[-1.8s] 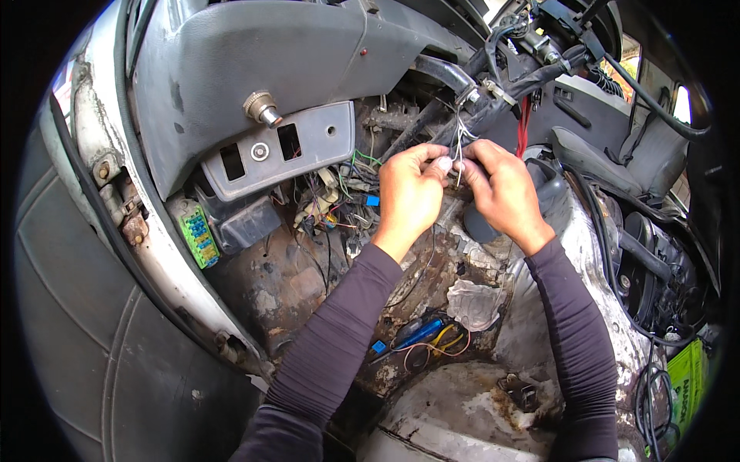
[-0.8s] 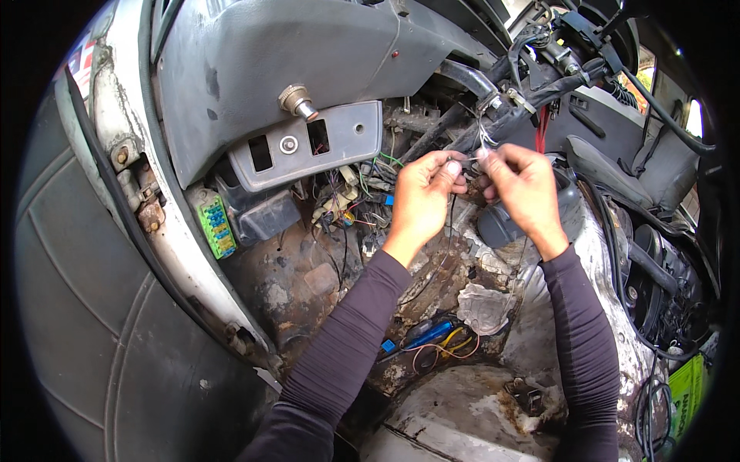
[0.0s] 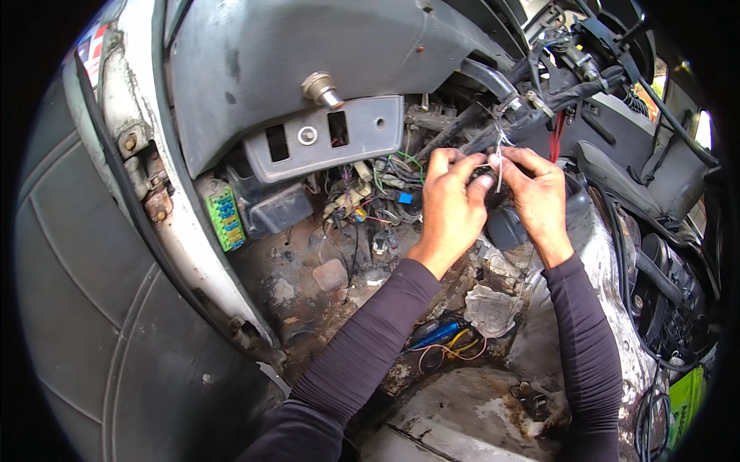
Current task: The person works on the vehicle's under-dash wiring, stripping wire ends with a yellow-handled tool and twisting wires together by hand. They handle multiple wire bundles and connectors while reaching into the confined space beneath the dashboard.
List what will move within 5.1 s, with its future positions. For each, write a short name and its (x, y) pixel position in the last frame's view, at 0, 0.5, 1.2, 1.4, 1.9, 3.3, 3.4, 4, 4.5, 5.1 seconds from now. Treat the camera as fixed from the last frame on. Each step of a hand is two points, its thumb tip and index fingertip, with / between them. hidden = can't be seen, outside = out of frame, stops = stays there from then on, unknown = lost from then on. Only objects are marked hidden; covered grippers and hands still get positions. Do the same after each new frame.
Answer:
long thin black wire: (460, 271) (458, 266) (455, 258) (454, 271) (454, 264) (450, 268) (453, 266) (454, 242) (459, 265) (462, 250)
left hand: (481, 175)/(480, 157) (479, 169)/(481, 157) (474, 165)/(471, 155) (481, 161)/(475, 153) (462, 191)/(468, 149) (478, 175)/(478, 155) (482, 177)/(481, 160) (478, 157)/(475, 146) (484, 175)/(475, 158) (464, 175)/(469, 151)
right hand: (495, 162)/(492, 152) (493, 181)/(495, 158) (480, 180)/(489, 171) (481, 191)/(483, 175) (471, 188)/(472, 178) (482, 181)/(488, 175) (485, 182)/(491, 179) (438, 279)/(447, 270) (492, 268)/(483, 260) (536, 291)/(524, 287)

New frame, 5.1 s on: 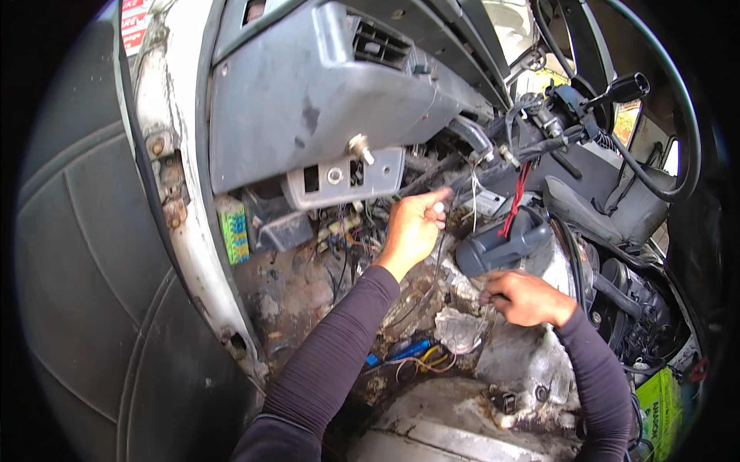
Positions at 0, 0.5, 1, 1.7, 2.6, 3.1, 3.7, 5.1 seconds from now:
long thin black wire: (435, 275) (416, 300) (353, 340) (380, 293) (451, 409) (575, 340) (509, 368) (448, 253)
left hand: (441, 211)/(446, 191) (359, 359)/(355, 336) (322, 407)/(322, 399) (340, 355)/(330, 337) (409, 410)/(396, 411) (398, 407)/(398, 398) (334, 395)/(337, 387) (400, 289)/(409, 275)
right hand: (500, 308)/(489, 305) (562, 371)/(556, 366) (378, 344)/(374, 341) (391, 299)/(391, 293) (467, 426)/(470, 418) (593, 339)/(585, 343) (534, 382)/(531, 375) (410, 315)/(411, 295)

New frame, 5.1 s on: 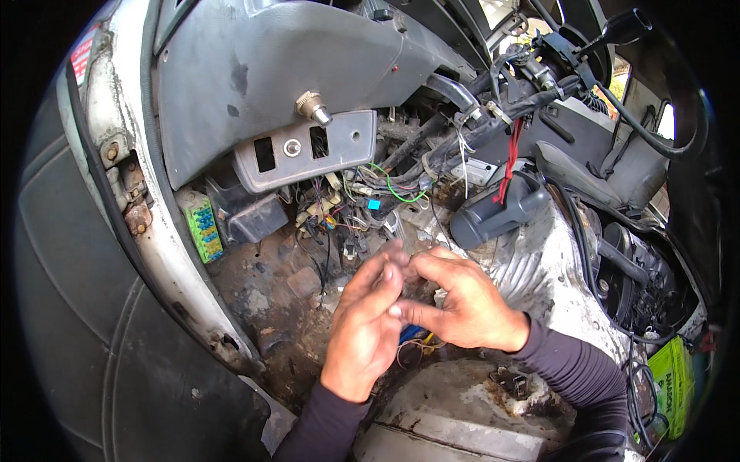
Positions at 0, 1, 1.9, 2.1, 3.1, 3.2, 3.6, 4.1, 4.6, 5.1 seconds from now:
long thin black wire: (439, 225) (484, 280) (484, 278) (480, 278) (479, 276) (479, 279) (481, 298) (482, 289) (463, 288) (472, 291)
left hand: (387, 272)/(396, 254) (423, 193)/(418, 184) (438, 217)/(431, 191) (419, 193)/(413, 177) (412, 173)/(417, 158) (413, 173)/(417, 156) (426, 181)/(415, 182) (410, 190)/(403, 188) (398, 208)/(396, 194) (396, 180)/(395, 162)
right hand: (401, 300)/(400, 277) (450, 150)/(451, 147) (446, 169)/(445, 161) (444, 169)/(442, 162) (459, 160)/(457, 150) (465, 157)/(464, 146) (464, 176)/(460, 162) (461, 169)/(453, 160) (455, 171)/(461, 164) (459, 161)/(466, 157)

